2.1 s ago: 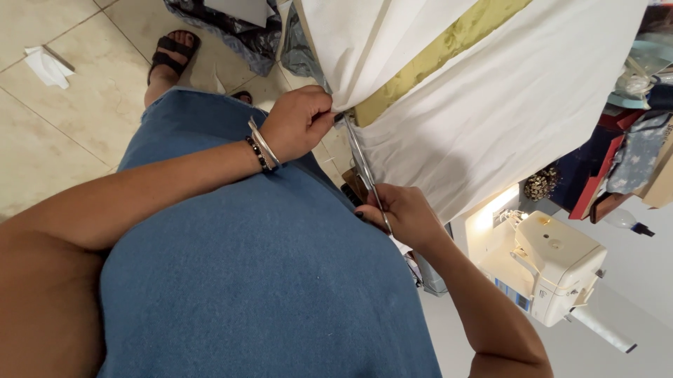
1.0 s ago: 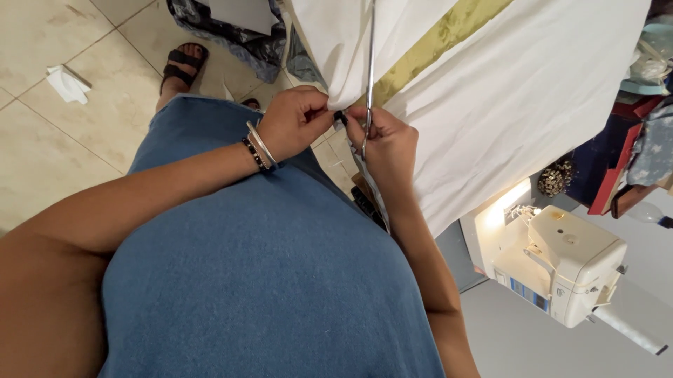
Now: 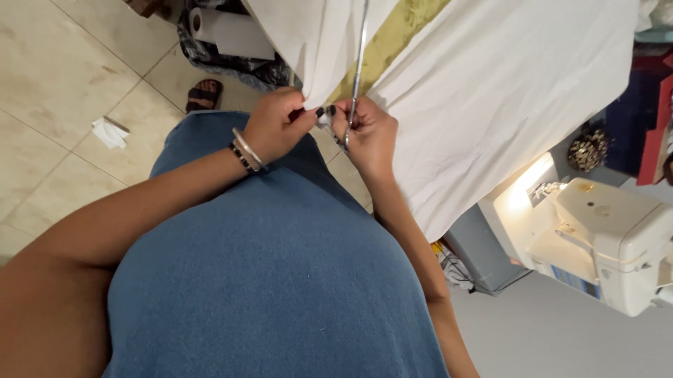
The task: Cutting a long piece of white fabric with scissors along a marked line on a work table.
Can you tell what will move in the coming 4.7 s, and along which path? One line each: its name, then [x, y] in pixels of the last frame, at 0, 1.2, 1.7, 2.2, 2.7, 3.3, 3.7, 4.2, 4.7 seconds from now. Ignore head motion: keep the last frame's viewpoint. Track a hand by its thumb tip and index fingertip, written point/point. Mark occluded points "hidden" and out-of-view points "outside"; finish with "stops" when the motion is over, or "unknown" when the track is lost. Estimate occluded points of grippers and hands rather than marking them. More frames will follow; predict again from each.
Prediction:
metal scissors: [356, 82] [357, 160] [354, 159] [366, 151] [323, 84] [341, 76] [337, 68] [341, 73] [348, 160]
long white fabric: [463, 89] [455, 73] [450, 74] [452, 79] [451, 91] [437, 107] [437, 106] [434, 107] [428, 99]
left hand: [317, 110]/[300, 122] [311, 109]/[304, 118] [306, 108]/[301, 119] [307, 108]/[302, 117] [305, 107]/[298, 118] [313, 104]/[297, 117] [308, 95]/[288, 116] [311, 93]/[293, 111] [311, 95]/[291, 109]
right hand: [334, 110]/[337, 111] [349, 199]/[370, 194] [346, 195]/[366, 189] [347, 192]/[360, 185] [321, 109]/[325, 107] [330, 100]/[333, 100] [326, 103]/[331, 104] [326, 102]/[331, 102] [355, 206]/[352, 207]

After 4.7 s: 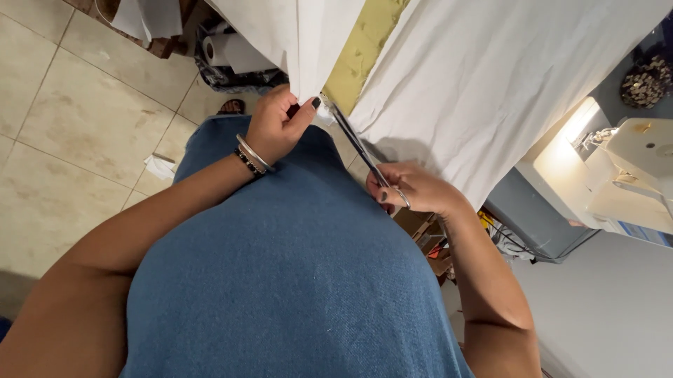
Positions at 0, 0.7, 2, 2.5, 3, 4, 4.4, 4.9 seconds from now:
metal scissors: [363, 152] [362, 144] [325, 67] [330, 70] [336, 67] [361, 147] [360, 147] [362, 137]
long white fabric: [431, 73] [433, 70] [437, 84] [439, 87] [445, 86] [434, 65] [436, 68] [439, 66]
left hand: [314, 98]/[298, 116] [310, 99]/[302, 114] [310, 100]/[296, 115] [310, 94]/[294, 120] [318, 99]/[313, 109] [316, 94]/[312, 103] [316, 96]/[317, 103] [315, 93]/[319, 98]
right hand: [376, 197]/[376, 197] [367, 183]/[377, 182] [324, 98]/[338, 101] [323, 104]/[331, 99] [326, 100]/[332, 97] [374, 186]/[381, 190] [364, 183]/[371, 183] [359, 184]/[366, 178]

